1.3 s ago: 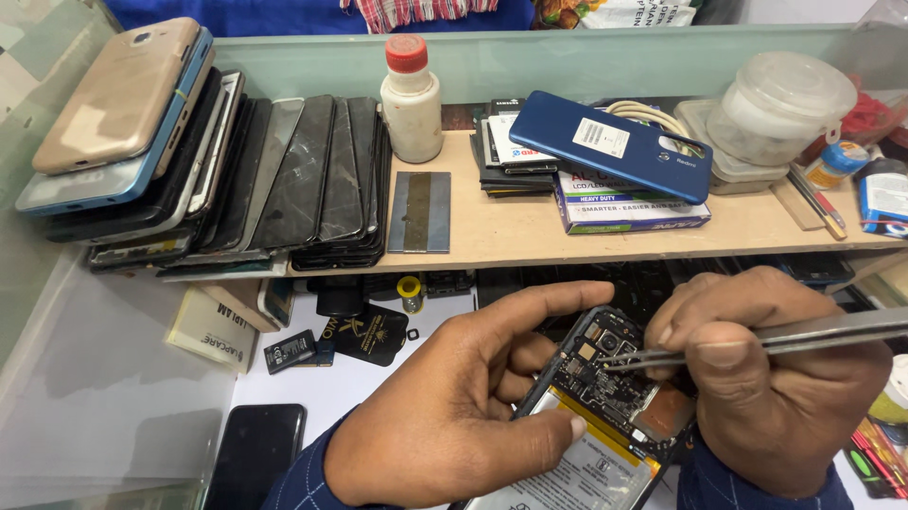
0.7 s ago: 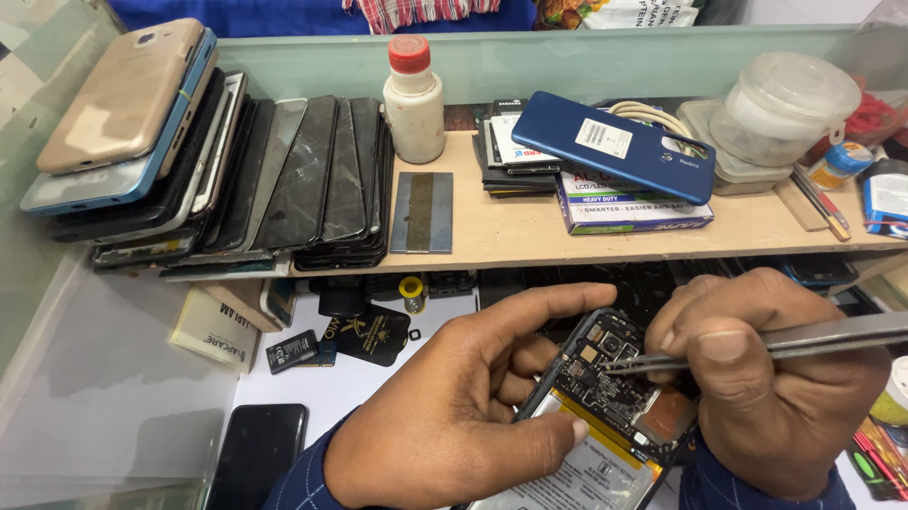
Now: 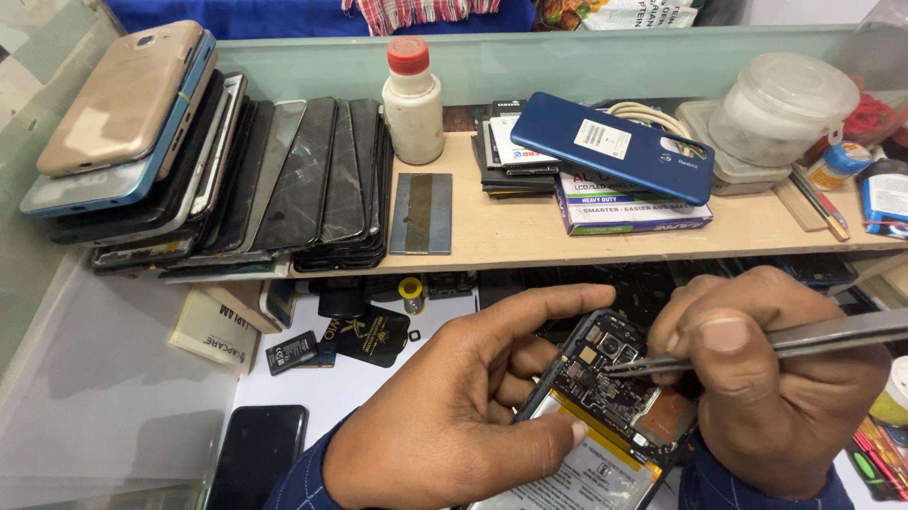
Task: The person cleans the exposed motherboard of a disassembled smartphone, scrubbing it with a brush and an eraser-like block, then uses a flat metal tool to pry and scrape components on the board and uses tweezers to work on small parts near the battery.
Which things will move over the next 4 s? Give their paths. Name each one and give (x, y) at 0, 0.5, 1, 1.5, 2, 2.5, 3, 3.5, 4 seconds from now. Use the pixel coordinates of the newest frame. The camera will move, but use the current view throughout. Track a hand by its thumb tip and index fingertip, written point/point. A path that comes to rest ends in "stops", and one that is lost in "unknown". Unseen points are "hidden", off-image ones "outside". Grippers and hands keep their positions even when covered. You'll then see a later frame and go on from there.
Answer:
metal tweezers: (783, 343) (788, 339) (789, 337) (791, 335) (796, 333) (812, 328) (818, 328) (806, 336) (809, 340)
right hand: (718, 313)/(696, 350) (731, 311)/(704, 345) (733, 301)/(705, 343) (747, 304)/(711, 339) (758, 306)/(721, 340) (779, 295)/(742, 316) (786, 292)/(744, 313) (769, 306)/(733, 339) (771, 312)/(738, 342)

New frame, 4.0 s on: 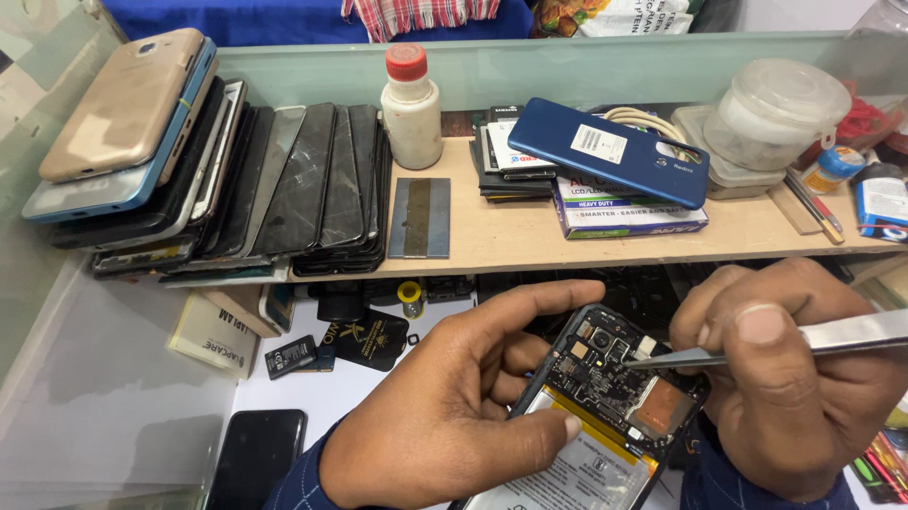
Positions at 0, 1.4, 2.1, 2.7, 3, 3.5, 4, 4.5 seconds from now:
metal tweezers: (800, 341) (813, 338) (812, 338) (817, 336) (820, 337) (820, 337) (821, 337) (815, 342)
right hand: (762, 314)/(731, 344) (774, 308)/(741, 337) (772, 306)/(738, 338) (779, 306)/(743, 340) (784, 304)/(746, 338) (785, 305)/(750, 332) (785, 305)/(750, 332) (773, 313)/(747, 338)

